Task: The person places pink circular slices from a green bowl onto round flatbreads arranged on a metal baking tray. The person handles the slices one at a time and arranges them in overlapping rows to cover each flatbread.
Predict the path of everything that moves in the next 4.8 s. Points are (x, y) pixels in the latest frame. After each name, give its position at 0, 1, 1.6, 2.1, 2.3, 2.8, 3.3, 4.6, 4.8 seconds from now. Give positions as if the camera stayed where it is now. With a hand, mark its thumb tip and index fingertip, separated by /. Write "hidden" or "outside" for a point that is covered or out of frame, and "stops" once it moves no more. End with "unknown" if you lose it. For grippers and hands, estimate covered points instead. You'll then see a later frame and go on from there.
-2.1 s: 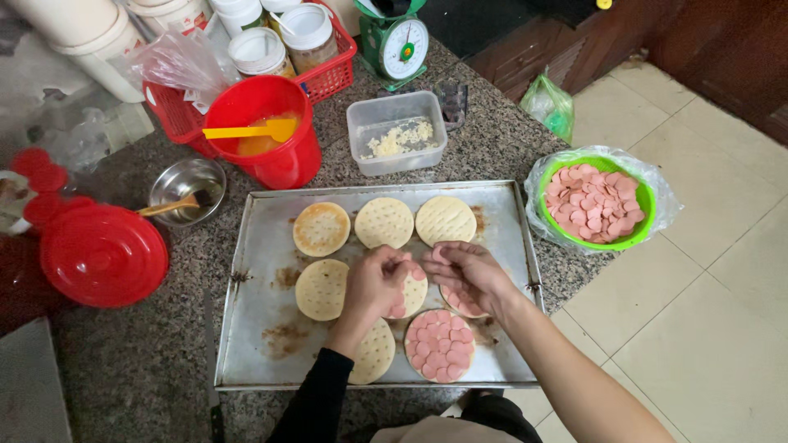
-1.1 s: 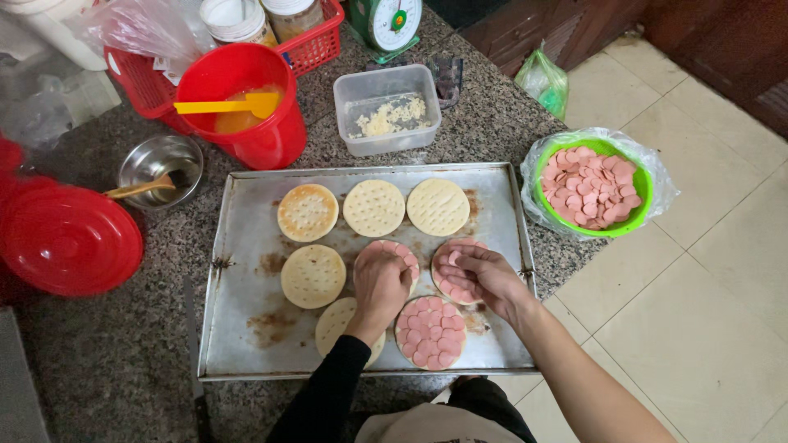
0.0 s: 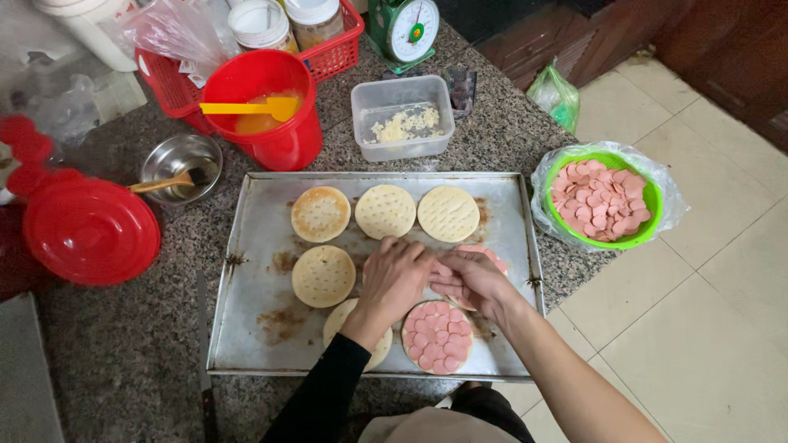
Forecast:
handful of pink sausage slices: (441, 269) (464, 268) (433, 280) (445, 266) (446, 268) (435, 265) hidden hidden hidden
left hand: (426, 265)/(425, 262) (416, 287)/(408, 284) (422, 272)/(417, 261) (411, 295)/(405, 297) (407, 294)/(401, 293) (422, 286)/(416, 284) (391, 243)/(385, 249) (532, 199)/(524, 197) (571, 200)/(562, 201)
right hand: (444, 256)/(435, 261) (461, 258)/(453, 256) (436, 267)/(423, 267) (448, 264)/(442, 258) (451, 266)/(445, 266) (454, 250)/(435, 266) (450, 245)/(431, 254) (645, 202)/(640, 199) (633, 204)/(628, 189)

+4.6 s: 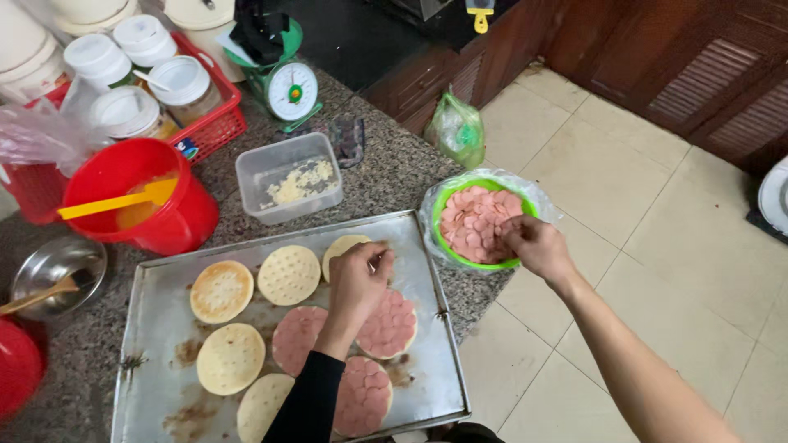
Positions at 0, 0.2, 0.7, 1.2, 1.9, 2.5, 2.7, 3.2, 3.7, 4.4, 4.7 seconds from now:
handful of pink sausage slices: hidden hidden (502, 213) (483, 228) (346, 305) (350, 318) (351, 322) (345, 323) (335, 328) (343, 327) (321, 330)
left hand: (391, 253)/(386, 251) (429, 246)/(424, 247) (449, 246)/(443, 244) (467, 238)/(458, 218) (337, 308)/(334, 306) (296, 340)/(296, 338) (301, 341)/(295, 341) (295, 330)/(290, 337) (284, 334)/(284, 331) (294, 349)/(286, 356) (282, 337)/(280, 344)
right hand: (506, 230)/(504, 228) (500, 233)/(494, 219) (506, 222)/(506, 215) (498, 222)/(480, 219) (355, 302)/(352, 301) (348, 318)/(342, 316) (352, 321)/(350, 322) (353, 318)/(345, 320) (334, 323)/(325, 322) (341, 328)/(340, 328) (330, 327)/(324, 327)

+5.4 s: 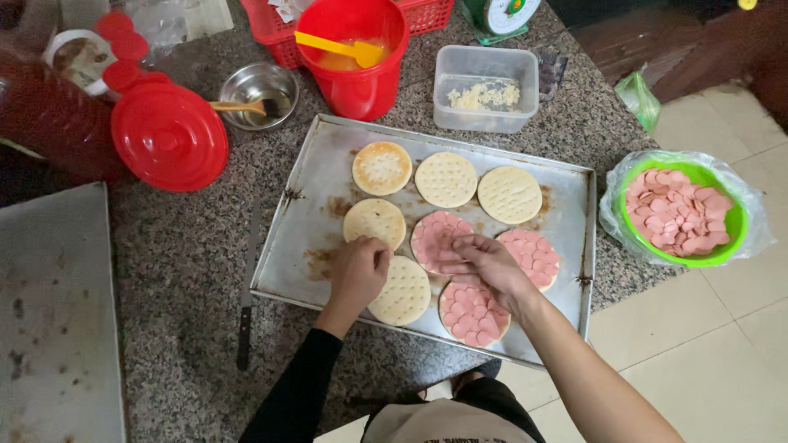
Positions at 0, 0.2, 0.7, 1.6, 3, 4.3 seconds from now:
left hand: (390, 250)/(384, 253) (409, 266)/(401, 268) (408, 260)/(398, 260) (436, 218)/(430, 217) (642, 210)/(632, 207) (599, 219)/(592, 214)
right hand: (461, 246)/(449, 243) (469, 246)/(458, 246) (478, 246)/(467, 245) (506, 230)/(500, 236) (689, 217)/(688, 184) (593, 229)/(576, 222)

